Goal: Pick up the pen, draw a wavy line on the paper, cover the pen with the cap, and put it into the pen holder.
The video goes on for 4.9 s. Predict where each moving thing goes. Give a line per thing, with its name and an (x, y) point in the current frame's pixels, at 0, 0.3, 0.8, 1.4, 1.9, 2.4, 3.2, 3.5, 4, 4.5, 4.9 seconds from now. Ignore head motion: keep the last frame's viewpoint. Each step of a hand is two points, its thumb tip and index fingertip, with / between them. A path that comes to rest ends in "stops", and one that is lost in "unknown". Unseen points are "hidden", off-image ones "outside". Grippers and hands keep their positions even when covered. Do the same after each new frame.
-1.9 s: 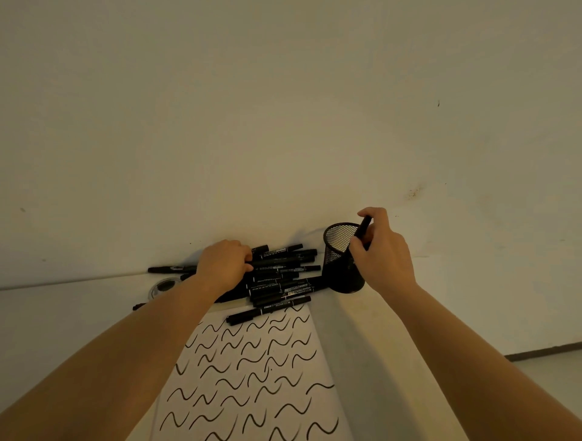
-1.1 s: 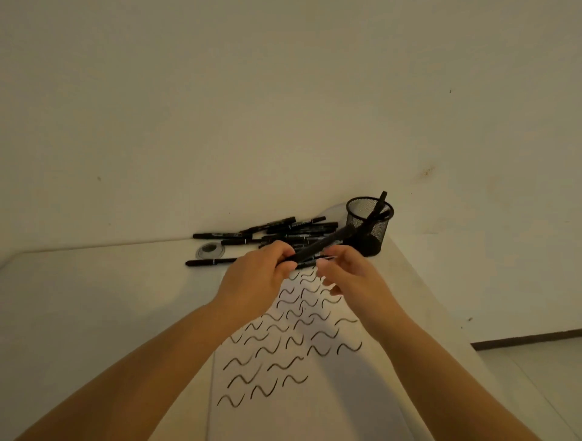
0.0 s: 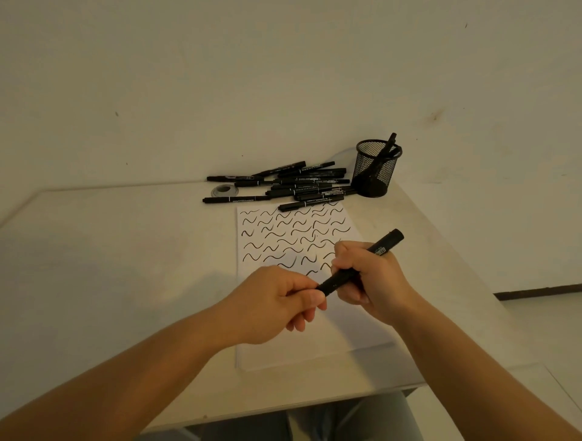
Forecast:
black marker pen: (358, 266) (414, 233) (379, 253) (362, 263) (387, 244) (360, 237) (354, 255) (362, 261) (365, 266) (315, 226) (309, 161)
black pen cap: (321, 289) (291, 265) (295, 249) (295, 249) (296, 251) (298, 256) (309, 264) (320, 268) (324, 277) (283, 233) hidden
left hand: (322, 289)/(328, 307) (290, 261)/(296, 283) (297, 248)/(299, 257) (295, 249)/(300, 259) (300, 254)/(302, 257) (305, 258)/(305, 253) (322, 258)/(321, 262) (324, 266)/(322, 277) (323, 274)/(328, 294) (295, 229)/(295, 236) (287, 162)/(282, 160)
right hand: (327, 262)/(353, 272) (384, 225)/(401, 240) (358, 254)/(357, 260) (339, 266)/(341, 272) (360, 241)/(363, 238) (354, 225)/(351, 235) (342, 239)/(336, 259) (344, 245)/(340, 266) (343, 254)/(337, 275) (329, 222)/(326, 219) (315, 170)/(317, 160)

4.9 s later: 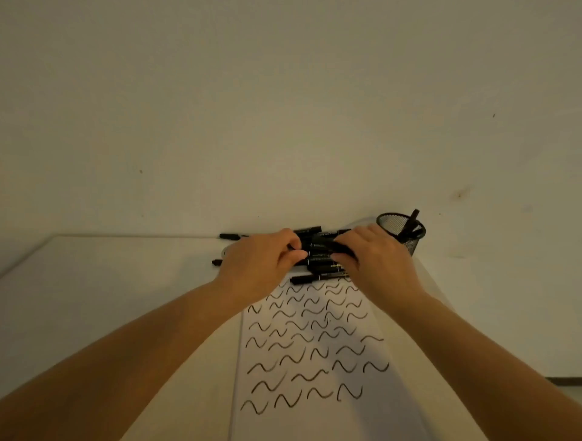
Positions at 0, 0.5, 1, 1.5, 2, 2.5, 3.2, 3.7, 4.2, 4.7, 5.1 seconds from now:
black marker pen: (327, 246) (395, 214) (394, 228) (406, 241) stops
black marker pen: (239, 236) (239, 236) (251, 241) (296, 233) (376, 373) outside (454, 396) (434, 396) (424, 378) (456, 367) (402, 318)
black pen cap: hidden hidden hidden hidden (321, 369) outside (296, 330) (350, 348) (347, 351) (346, 351) (330, 339)
left hand: (305, 246)/(300, 240) (240, 231)/(245, 221) (242, 238)/(240, 234) (282, 240)/(280, 239) (333, 369)/(332, 359) (344, 440)/outside (291, 329)/(304, 354) (350, 347)/(350, 371) (348, 350)/(353, 374) (350, 354)/(352, 364) (340, 345)/(338, 337)
right hand: (333, 253)/(336, 242) (394, 208)/(399, 200) (393, 225)/(394, 214) (357, 244)/(351, 237) (364, 340)/(353, 362) (358, 415)/outside (423, 356)/(411, 365) (397, 373)/(402, 375) (396, 366)/(399, 378) (422, 349)/(428, 345) (395, 300)/(389, 307)

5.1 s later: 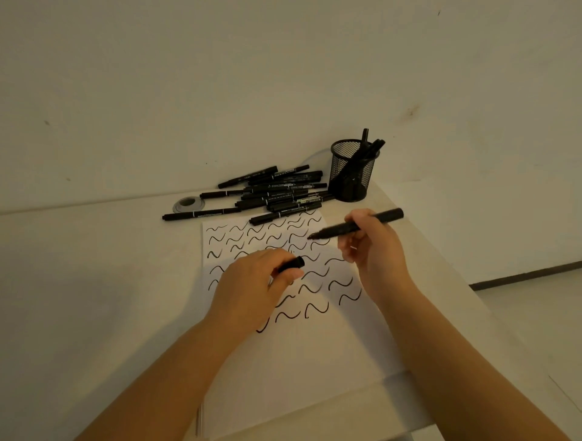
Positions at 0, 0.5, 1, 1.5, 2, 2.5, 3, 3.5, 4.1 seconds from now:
black marker pen: (356, 225) (341, 245) (357, 258) (364, 265) (342, 257) (306, 204) (348, 113) (353, 138) hidden
black marker pen: (247, 176) (247, 176) (247, 176) (247, 176) (247, 176) (247, 176) (255, 175) (250, 184) (254, 166)
black pen cap: (292, 264) (291, 269) (312, 276) (320, 286) (294, 271) hidden hidden hidden hidden
left hand: (301, 267)/(301, 261) (307, 269)/(304, 265) (319, 271)/(311, 280) (319, 284)/(322, 311) (306, 267)/(317, 274) (305, 197)/(303, 198) (249, 171)/(253, 168) (244, 180)/(241, 176) (245, 163)/(238, 166)
right hand: (351, 214)/(345, 221) (331, 233)/(331, 243) (340, 240)/(332, 266) (338, 252)/(334, 278) (330, 234)/(329, 252) (309, 211)/(308, 196) (343, 112)/(343, 100) (352, 138)/(351, 116) (347, 149)/(344, 139)

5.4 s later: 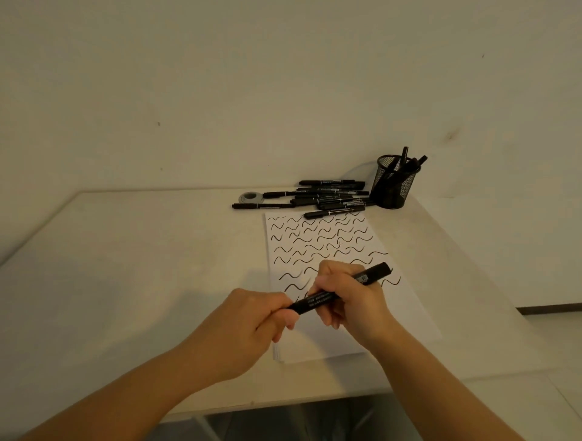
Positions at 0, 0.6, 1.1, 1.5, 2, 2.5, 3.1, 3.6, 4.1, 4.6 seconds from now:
black marker pen: (338, 290) (344, 300) (342, 278) (412, 256) (338, 280) (331, 293) (347, 278) (325, 279) stops
black pen cap: (294, 309) (298, 322) (299, 278) (269, 280) (262, 277) (271, 278) (273, 288) (274, 291) (270, 289) (276, 292)
left hand: (297, 309)/(294, 333) (307, 316)/(290, 341) (303, 283)/(289, 286) (270, 272)/(257, 306) (259, 274)/(266, 298) (270, 273)/(276, 288) (276, 288)/(284, 287) (284, 293)/(289, 288) (284, 289)/(284, 287) (279, 289)/(287, 298)
right hand: (315, 282)/(319, 303) (319, 292)/(319, 310) (326, 259)/(318, 279) (381, 243)/(387, 260) (313, 272)/(312, 277) (305, 287)/(312, 298) (322, 270)/(326, 279) (305, 268)/(309, 281) (301, 264)/(297, 283) (298, 270)/(297, 290)

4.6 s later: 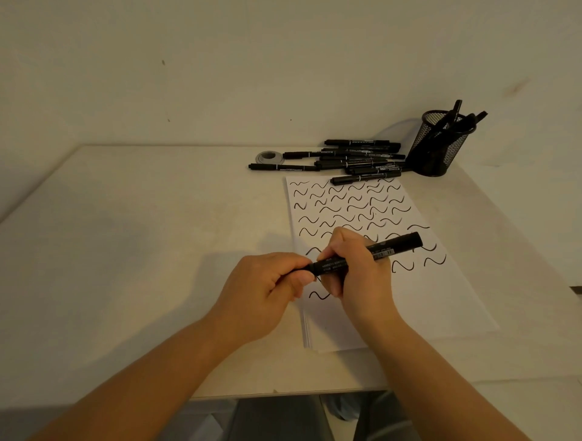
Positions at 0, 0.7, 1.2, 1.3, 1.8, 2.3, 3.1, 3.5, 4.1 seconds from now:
black marker pen: (359, 256) (338, 183) (420, 114) (442, 94) (477, 80) (461, 103) hidden hidden (454, 129)
black marker pen: (367, 148) (367, 148) (367, 148) (367, 148) (367, 148) (367, 148) (369, 151) (370, 139) (396, 143)
black pen cap: (305, 270) (301, 197) hidden hidden hidden hidden hidden hidden hidden
left hand: (309, 267)/(317, 276) (310, 192)/(319, 204) (423, 85)/(410, 113) (414, 54)/(410, 83) (352, 136)/(352, 141) (358, 143)/(352, 146) (360, 151)/(352, 149) (358, 134)/(351, 137) (382, 139)/(384, 136)
right hand: (332, 246)/(331, 269) (357, 192)/(372, 153) (411, 123)/(410, 113) (432, 103)/(435, 88) (477, 67)/(485, 61) (461, 92)/(458, 90) (439, 110)/(435, 120) (441, 109)/(441, 101) (402, 124)/(390, 138)

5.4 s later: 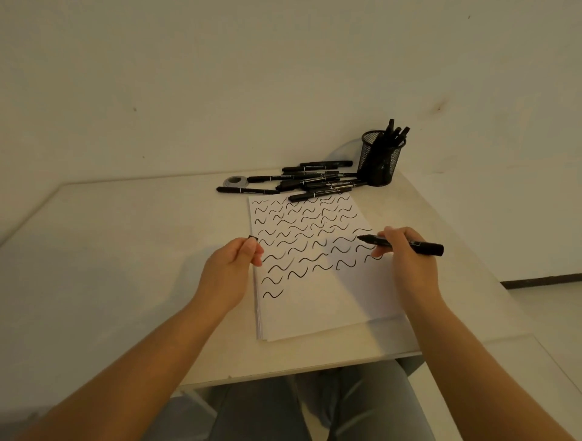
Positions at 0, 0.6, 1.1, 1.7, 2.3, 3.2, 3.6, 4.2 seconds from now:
black marker pen: (401, 245) (358, 256) (327, 278) (355, 222) (330, 226) (341, 245) (338, 245) (314, 200)
black pen cap: (253, 239) (283, 231) (283, 237) (283, 240) (285, 245) (302, 256) (295, 258) (293, 204)
left hand: (249, 236)/(264, 251) (283, 231)/(290, 243) (282, 237)/(289, 246) (287, 243)/(292, 238) (291, 247)/(296, 242) (305, 250)/(302, 261) (307, 251)/(306, 263) (314, 198)/(309, 194)
right hand: (390, 227)/(380, 240) (333, 242)/(335, 256) (301, 270)/(309, 280) (337, 218)/(335, 216) (322, 218)/(318, 224) (326, 236)/(330, 252) (321, 235)/(324, 252) (316, 206)/(317, 196)

